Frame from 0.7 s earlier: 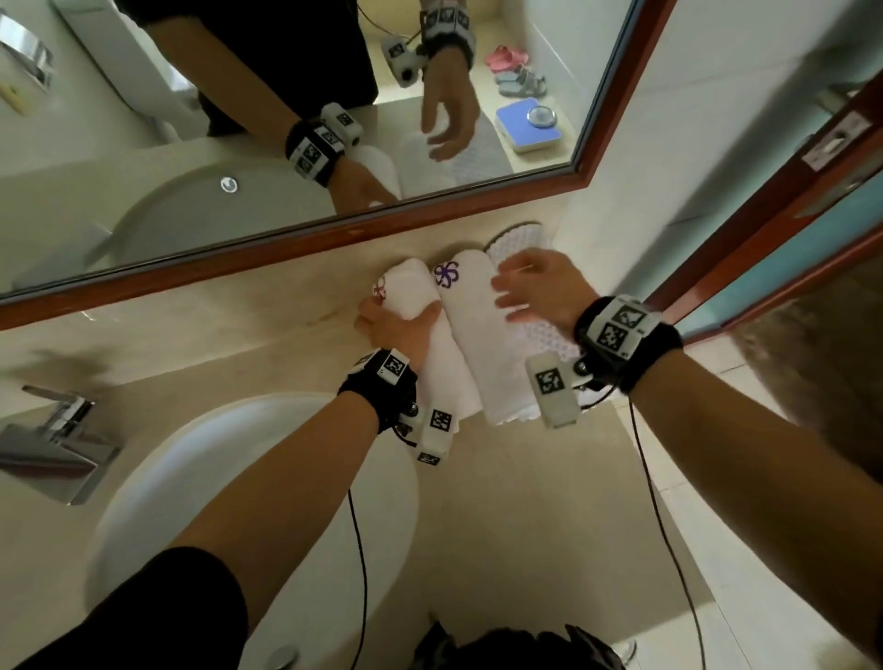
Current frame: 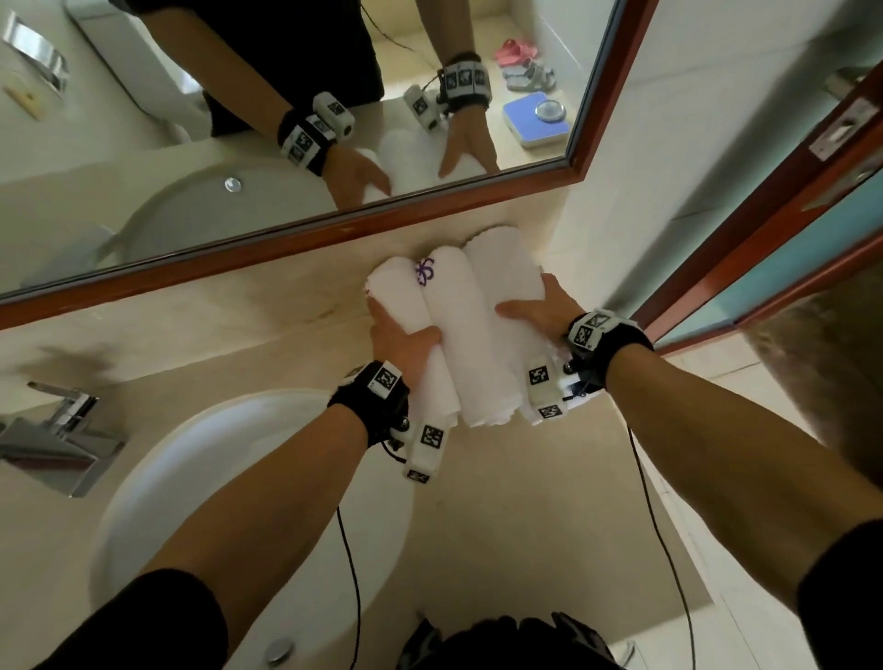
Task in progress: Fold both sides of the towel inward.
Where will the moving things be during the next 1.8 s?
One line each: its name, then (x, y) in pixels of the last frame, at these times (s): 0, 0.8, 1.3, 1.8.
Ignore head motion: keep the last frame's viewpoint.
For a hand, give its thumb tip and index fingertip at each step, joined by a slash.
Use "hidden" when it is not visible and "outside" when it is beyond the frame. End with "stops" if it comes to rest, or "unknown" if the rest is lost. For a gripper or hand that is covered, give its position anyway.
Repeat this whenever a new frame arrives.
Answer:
left hand: (435, 332)/(367, 304) (479, 312)/(439, 270) (496, 324)/(470, 278) (489, 319)/(467, 279)
right hand: (488, 309)/(517, 289) (501, 302)/(531, 250) (506, 309)/(540, 262) (485, 350)/(524, 272)

